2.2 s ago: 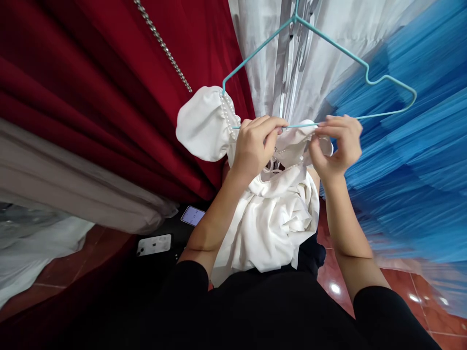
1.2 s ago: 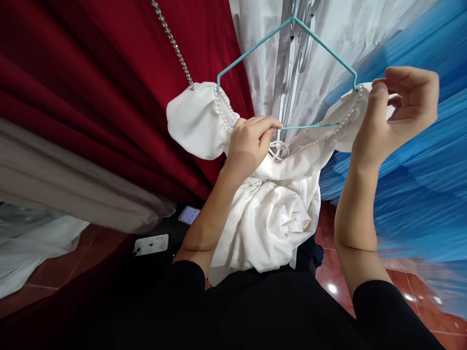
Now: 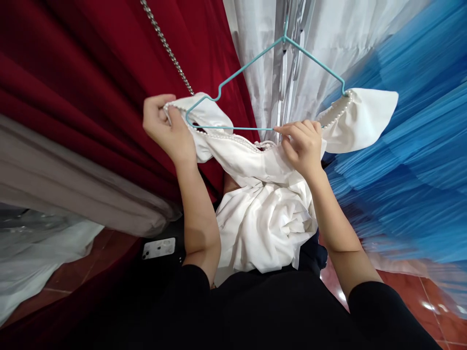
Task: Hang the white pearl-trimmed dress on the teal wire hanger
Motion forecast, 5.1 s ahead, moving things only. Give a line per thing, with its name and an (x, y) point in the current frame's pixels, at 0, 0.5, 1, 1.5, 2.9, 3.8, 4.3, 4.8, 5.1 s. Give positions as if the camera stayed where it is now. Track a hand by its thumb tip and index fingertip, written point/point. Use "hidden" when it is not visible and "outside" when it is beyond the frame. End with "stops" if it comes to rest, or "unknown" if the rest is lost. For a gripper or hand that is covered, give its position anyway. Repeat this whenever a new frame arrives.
teal wire hanger: (281, 86) (279, 84) (280, 83) (278, 88) (290, 86) (290, 87) (291, 87) (285, 83) (280, 85)
left hand: (168, 96)/(175, 101) (260, 137)/(264, 135) (264, 131)/(270, 132) (263, 131)/(267, 133) (175, 121)/(166, 108) (177, 96)/(183, 80) (212, 84)/(214, 63) (273, 132)/(285, 134) (269, 135)/(282, 136)
right hand: (286, 136)/(272, 132) (283, 138)/(270, 132) (341, 102)/(348, 85) (385, 103)/(380, 98) (301, 136)/(294, 132) (300, 135)/(293, 132) (300, 135)/(293, 133) (319, 142)/(315, 136) (404, 110)/(396, 113)

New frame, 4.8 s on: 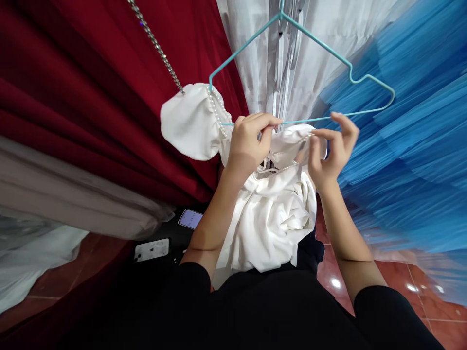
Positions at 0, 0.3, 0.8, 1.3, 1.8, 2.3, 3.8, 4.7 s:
teal wire hanger: (283, 72) (278, 74) (278, 74) (277, 73) (283, 73) (277, 73) (272, 71) (286, 74)
left hand: (270, 127)/(282, 129) (266, 130)/(280, 131) (266, 130)/(280, 131) (265, 126)/(274, 129) (179, 90)/(182, 74) (213, 130)/(209, 129) (250, 128)/(263, 123) (192, 133)/(183, 128)
right hand: (319, 138)/(315, 131) (410, 104)/(400, 107) (353, 68)/(354, 74) (274, 129)/(269, 114) (281, 128)/(273, 127) (281, 132)/(269, 126) (332, 139)/(331, 139) (300, 117)/(299, 120)

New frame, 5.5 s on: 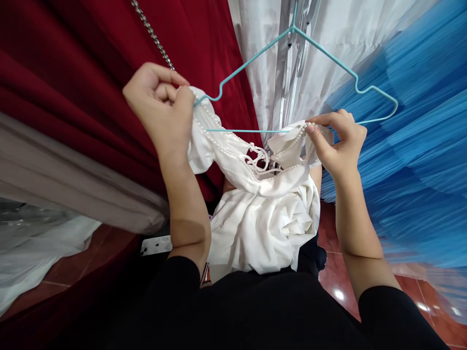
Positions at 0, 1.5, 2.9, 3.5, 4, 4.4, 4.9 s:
white pearl-trimmed dress: (266, 202) (274, 200) (270, 197) (277, 201) stops
left hand: (184, 99)/(186, 86) (273, 136)/(286, 138) (222, 144)/(224, 140) (258, 136)/(272, 129) (259, 136)/(269, 133) (262, 138)/(273, 133) (260, 139)/(267, 131)
right hand: (306, 125)/(306, 128) (361, 83)/(364, 89) (290, 142)/(279, 131) (314, 129)/(312, 113) (372, 82)/(368, 86) (372, 140)/(367, 137) (302, 136)/(298, 133)

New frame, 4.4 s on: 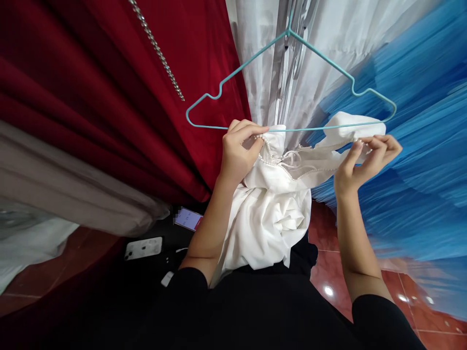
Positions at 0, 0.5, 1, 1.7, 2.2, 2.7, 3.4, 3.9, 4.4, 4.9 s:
white pearl-trimmed dress: (271, 199) (270, 202) (262, 202) (263, 202) (268, 200) (268, 199) (261, 197) (258, 197) (258, 200) (263, 200)
teal wire hanger: (288, 84) (289, 84) (289, 85) (291, 85) (283, 85) (281, 85) (286, 82) (286, 84) (278, 83) (280, 82)
left hand: (258, 137)/(269, 133) (256, 138)/(263, 131) (172, 110)/(166, 124) (279, 133)/(292, 135) (270, 134)/(284, 138) (268, 134)/(281, 137) (215, 101)/(215, 84) (185, 93)/(190, 76) (227, 145)/(223, 133) (257, 140)/(266, 144)
right hand: (362, 142)/(357, 139) (297, 136)/(293, 133) (299, 138)/(295, 135) (298, 141)/(294, 137) (390, 122)/(385, 129) (354, 91)/(358, 83) (279, 140)/(272, 130) (282, 140)/(275, 131) (280, 142)/(270, 131) (280, 141)/(270, 130)

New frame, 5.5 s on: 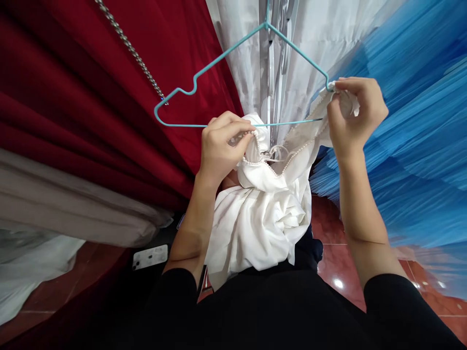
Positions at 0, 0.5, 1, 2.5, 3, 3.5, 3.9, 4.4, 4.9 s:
teal wire hanger: (263, 78) (263, 78) (266, 77) (277, 79) (273, 78) (269, 79) (264, 78) (274, 79) (263, 78)
left hand: (249, 134)/(256, 132) (246, 133)/(252, 130) (249, 134)/(255, 134) (272, 130)/(284, 132) (267, 134)/(282, 133) (265, 132)/(278, 132) (239, 116)/(247, 106) (166, 84)/(173, 87) (239, 149)/(244, 152)
right hand: (335, 89)/(336, 86) (352, 110)/(353, 112) (287, 131)/(283, 129) (294, 137)/(293, 137) (389, 104)/(398, 100) (297, 113)/(294, 110) (270, 132)/(262, 125) (284, 133)/(272, 128) (276, 138)/(263, 128)

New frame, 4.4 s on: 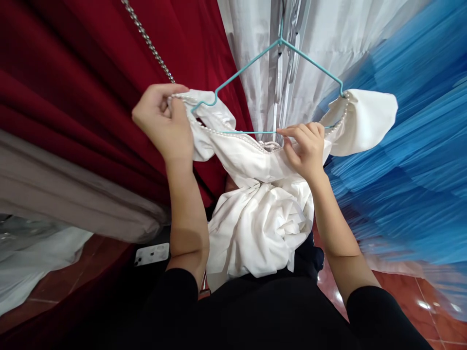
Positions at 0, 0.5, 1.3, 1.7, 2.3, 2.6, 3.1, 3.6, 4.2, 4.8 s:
teal wire hanger: (280, 88) (269, 88) (277, 88) (275, 88) (275, 88) (279, 89) (282, 89) (287, 88) (286, 89) (276, 89)
left hand: (179, 91)/(185, 94) (243, 153)/(248, 156) (255, 142)/(258, 144) (249, 141)/(255, 137) (248, 140)/(254, 140) (251, 141)/(258, 139) (253, 142)/(258, 145) (172, 121)/(168, 126) (260, 125)/(270, 125) (255, 138)/(273, 139)
right hand: (288, 140)/(276, 134) (279, 144)/(268, 134) (340, 103)/(342, 95) (347, 106)/(342, 95) (378, 102)/(379, 95) (347, 143)/(348, 140) (288, 136)/(286, 135) (292, 137)/(292, 135) (290, 139)/(291, 139) (376, 127)/(378, 128)

